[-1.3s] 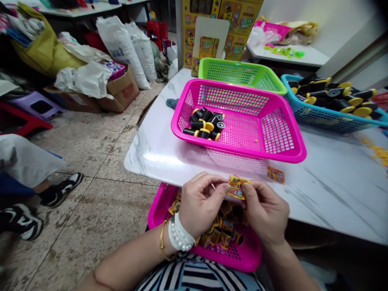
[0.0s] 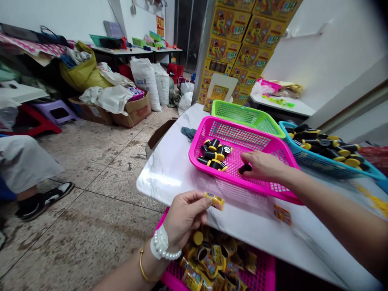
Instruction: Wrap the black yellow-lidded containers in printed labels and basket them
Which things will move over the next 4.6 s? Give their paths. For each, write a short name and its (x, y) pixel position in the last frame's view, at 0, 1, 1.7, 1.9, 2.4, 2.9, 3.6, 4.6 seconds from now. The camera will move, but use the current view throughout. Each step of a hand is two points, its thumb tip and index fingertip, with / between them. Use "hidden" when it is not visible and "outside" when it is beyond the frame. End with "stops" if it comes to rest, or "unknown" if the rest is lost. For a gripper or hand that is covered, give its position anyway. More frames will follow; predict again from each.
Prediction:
yellow printed label sleeve: (215, 201) (244, 211) (241, 207) (240, 205) (246, 210) (244, 210) (246, 212) (254, 224)
black container with yellow lid: (245, 169) (268, 217) (258, 218) (263, 217) (263, 220) (264, 223) (261, 223) (257, 226)
left hand: (217, 197)/(213, 204) (245, 205)/(238, 208) (239, 201)/(234, 204) (239, 199)/(230, 200) (248, 199)/(239, 204) (247, 200)/(240, 212) (245, 201)/(243, 209) (263, 222)/(257, 214)
right hand: (244, 170)/(244, 167) (267, 221)/(267, 205) (251, 224)/(259, 211) (259, 222)/(267, 209) (262, 221)/(261, 210) (261, 228)/(267, 216) (256, 223)/(262, 215) (260, 239)/(270, 226)

